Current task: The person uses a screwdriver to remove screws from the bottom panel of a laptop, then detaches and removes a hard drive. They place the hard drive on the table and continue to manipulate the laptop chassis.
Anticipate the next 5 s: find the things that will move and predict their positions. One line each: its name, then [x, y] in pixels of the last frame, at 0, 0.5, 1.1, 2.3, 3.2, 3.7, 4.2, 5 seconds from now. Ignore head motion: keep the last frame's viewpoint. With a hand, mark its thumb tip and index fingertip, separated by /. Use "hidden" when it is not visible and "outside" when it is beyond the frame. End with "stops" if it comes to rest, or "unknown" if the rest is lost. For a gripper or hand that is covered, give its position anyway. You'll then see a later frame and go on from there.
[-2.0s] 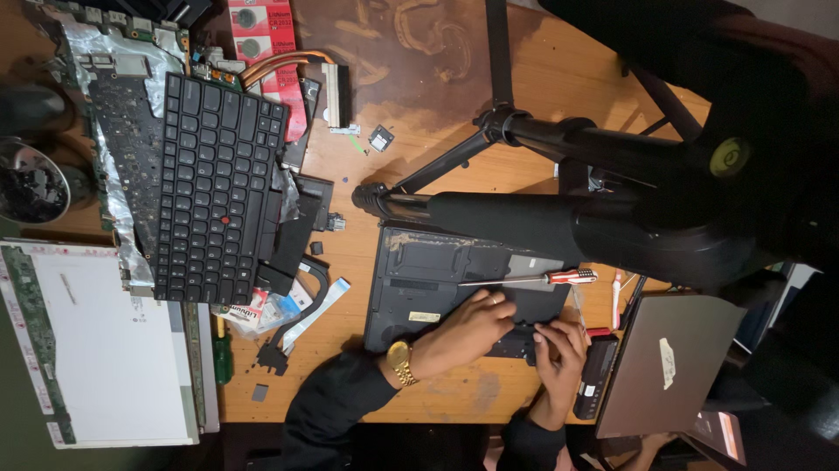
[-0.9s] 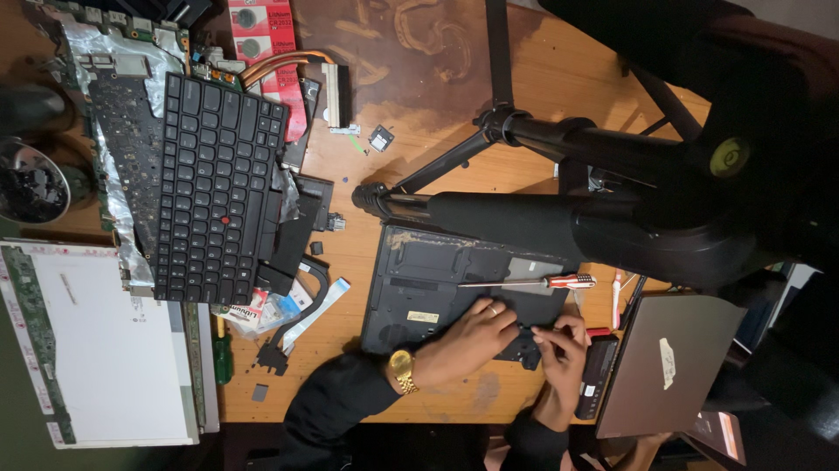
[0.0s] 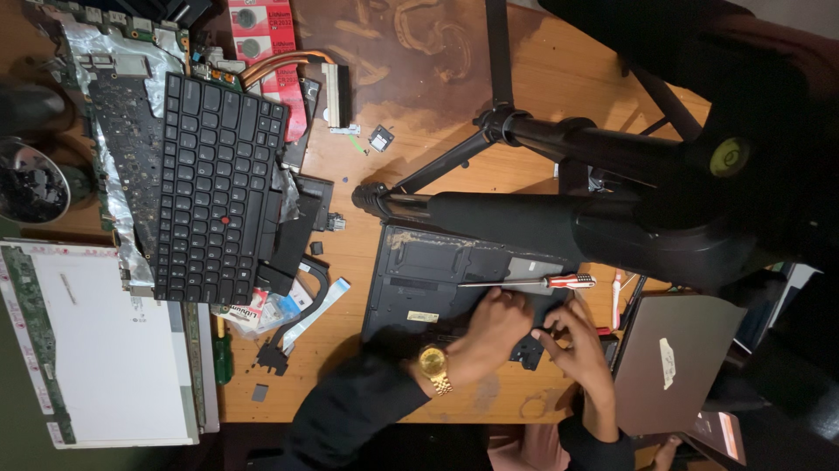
red and white screwdriver: [544, 281] [544, 281] [544, 278] [590, 391] [587, 397] [572, 411] [580, 404] [586, 409]
left hand: [500, 324]/[520, 312] [488, 334]/[512, 328] [499, 303]/[503, 278] [536, 344]/[547, 345] [525, 345]/[540, 351] [530, 349]/[535, 348] stops
right hand: [534, 337]/[546, 324] [589, 354]/[592, 359] [581, 305]/[599, 278] [551, 363]/[553, 355] [549, 366]/[552, 361] [532, 381]/[541, 371] [537, 364]/[553, 365] [558, 387]/[566, 380]

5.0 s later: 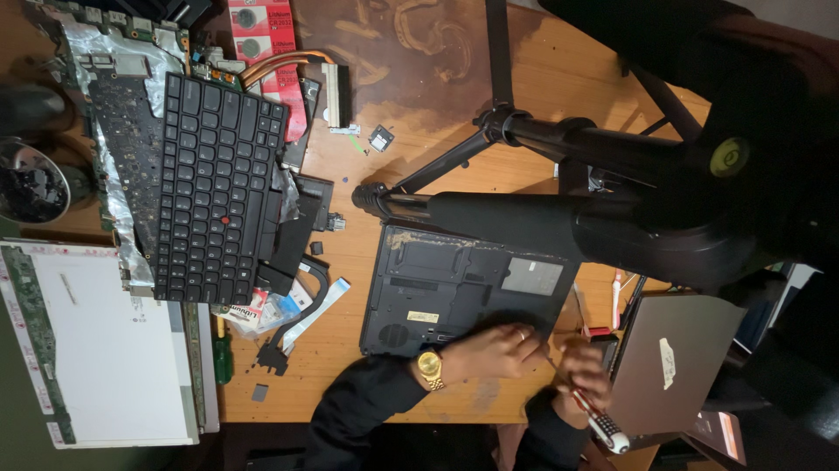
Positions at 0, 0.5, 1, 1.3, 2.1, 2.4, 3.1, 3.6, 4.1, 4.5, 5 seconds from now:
red and white screwdriver: [586, 409] [590, 412] [593, 414] [584, 419] [581, 418] [580, 420] [578, 417] [629, 428] [567, 308] [573, 299] [577, 311]
left hand: [532, 346]/[538, 343] [529, 352]/[536, 347] [530, 351]/[538, 349] [542, 365]/[547, 355] [551, 364]/[543, 356] [548, 367]/[542, 363] [538, 366]/[541, 364] [473, 350]/[496, 340] [393, 312]/[403, 296] stops
right hand: [558, 387]/[566, 380] [578, 415]/[577, 401] [595, 424]/[585, 411] [576, 421]/[575, 408] [570, 419]/[568, 406] [582, 417]/[563, 411] [573, 415]/[565, 407] [608, 410]/[596, 384] [557, 335]/[569, 325] [601, 343]/[601, 341] [572, 343]/[573, 338]

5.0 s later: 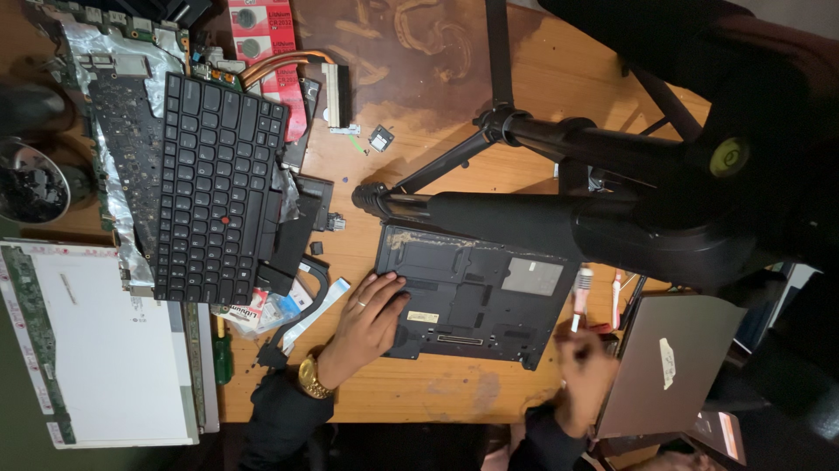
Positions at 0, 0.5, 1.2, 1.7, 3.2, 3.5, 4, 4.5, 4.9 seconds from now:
red and white screwdriver: [578, 311] [555, 392] [500, 375] [494, 385] [482, 386] [488, 382] [495, 378] [494, 378] [494, 386]
left hand: [395, 312]/[405, 297] [399, 312]/[405, 298] [417, 320]/[419, 309] [452, 331]/[460, 320] [461, 329]/[459, 323] [460, 327]/[463, 324] [460, 323]/[464, 318] [455, 323]/[456, 315] [457, 326]/[451, 323]
right hand: [573, 343]/[574, 338] [533, 382]/[513, 357] [464, 336]/[478, 338] [461, 351]/[466, 337] [461, 353]/[467, 344] [469, 342]/[472, 340] [469, 346]/[473, 338] [469, 354]/[469, 344] [466, 360]/[468, 342]

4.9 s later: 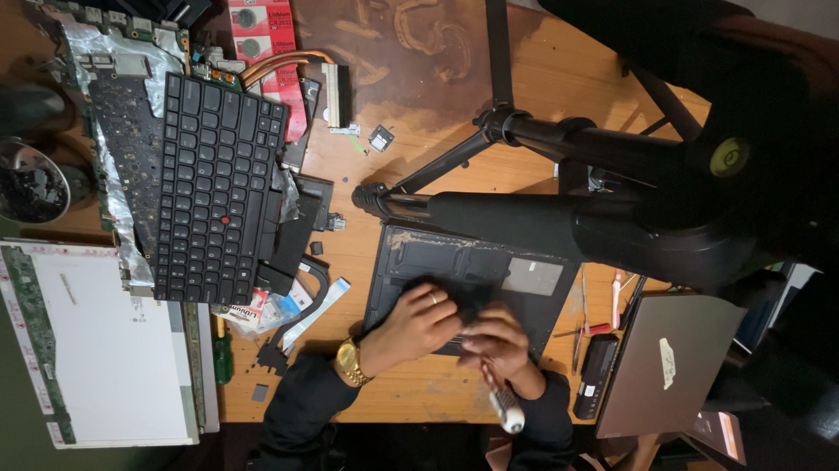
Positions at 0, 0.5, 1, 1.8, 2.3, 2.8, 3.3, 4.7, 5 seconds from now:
red and white screwdriver: [493, 386] [474, 366] [488, 271] [482, 266] stops
small black cover plate with silver underside: hidden hidden hidden hidden [477, 307] [482, 312] [529, 298] [522, 299] [522, 299]
left hand: [457, 326]/[450, 322] [447, 317]/[442, 320] [435, 295]/[421, 300] stops
right hand: [466, 360]/[467, 342] [471, 319]/[465, 301] [449, 341]/[460, 307] [456, 316]/[455, 302] [471, 314]/[474, 309] [487, 318]/[487, 311] [477, 345]/[485, 313] [540, 405]/[510, 355] [474, 378]/[529, 350]

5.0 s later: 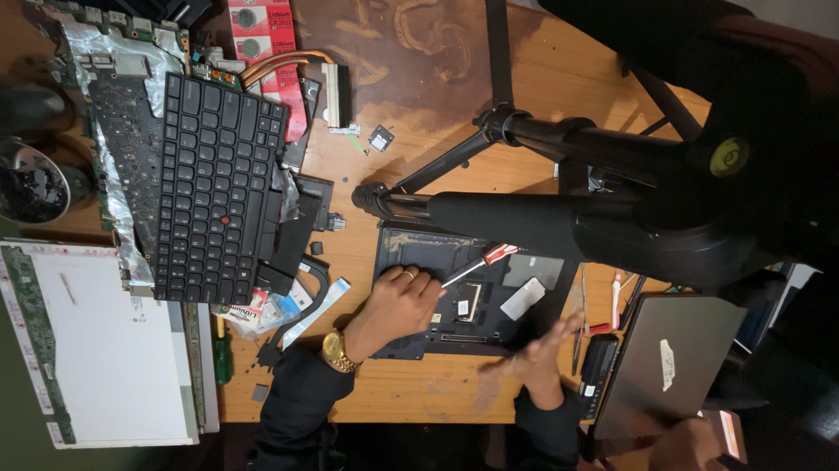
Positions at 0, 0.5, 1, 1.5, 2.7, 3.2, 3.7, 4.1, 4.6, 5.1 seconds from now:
small black cover plate with silver underside: [522, 298] [523, 296] [501, 307] [489, 317] [474, 304] [473, 302] stops
right hand: [474, 377]/[529, 350] [507, 315]/[541, 283] [484, 338]/[505, 303] [507, 328]/[496, 318] [478, 310]/[459, 314] [483, 308]/[463, 314] [478, 326]/[466, 311] [459, 328]/[453, 301] [464, 322]/[453, 305] [464, 319]/[452, 307]

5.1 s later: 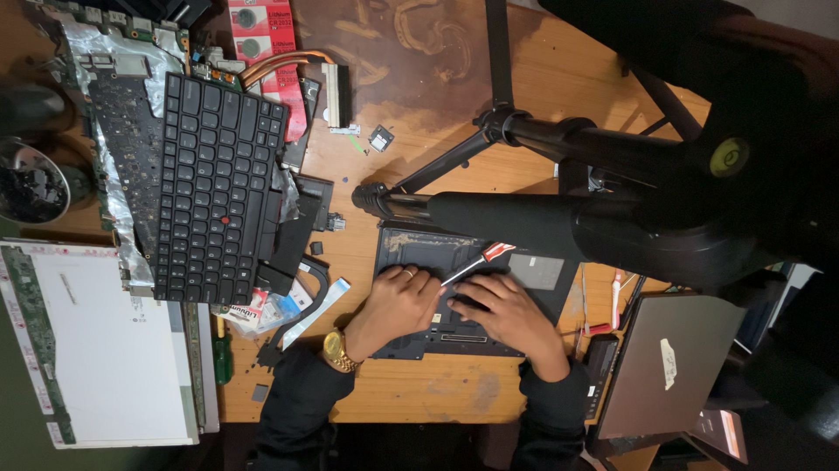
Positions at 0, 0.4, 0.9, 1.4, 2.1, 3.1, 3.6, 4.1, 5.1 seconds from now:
red and white screwdriver: [478, 262] [479, 262] [479, 262] [479, 261] [479, 262] [572, 322] [584, 315] [578, 313] [528, 396]
left hand: [439, 289]/[425, 296] [438, 290]/[427, 295] [438, 290]/[427, 295] [437, 291]/[426, 294] [439, 290]/[426, 295] [472, 335]/[463, 296] [464, 330]/[462, 282] [460, 333]/[463, 284] [453, 317]/[463, 283]
right hand: [465, 319]/[452, 306] [487, 316]/[452, 306] [458, 338]/[462, 309] [459, 332]/[453, 302] [453, 329]/[453, 302] [585, 330]/[562, 325] [607, 323]/[577, 318] [599, 323]/[568, 318] [500, 389]/[511, 376]

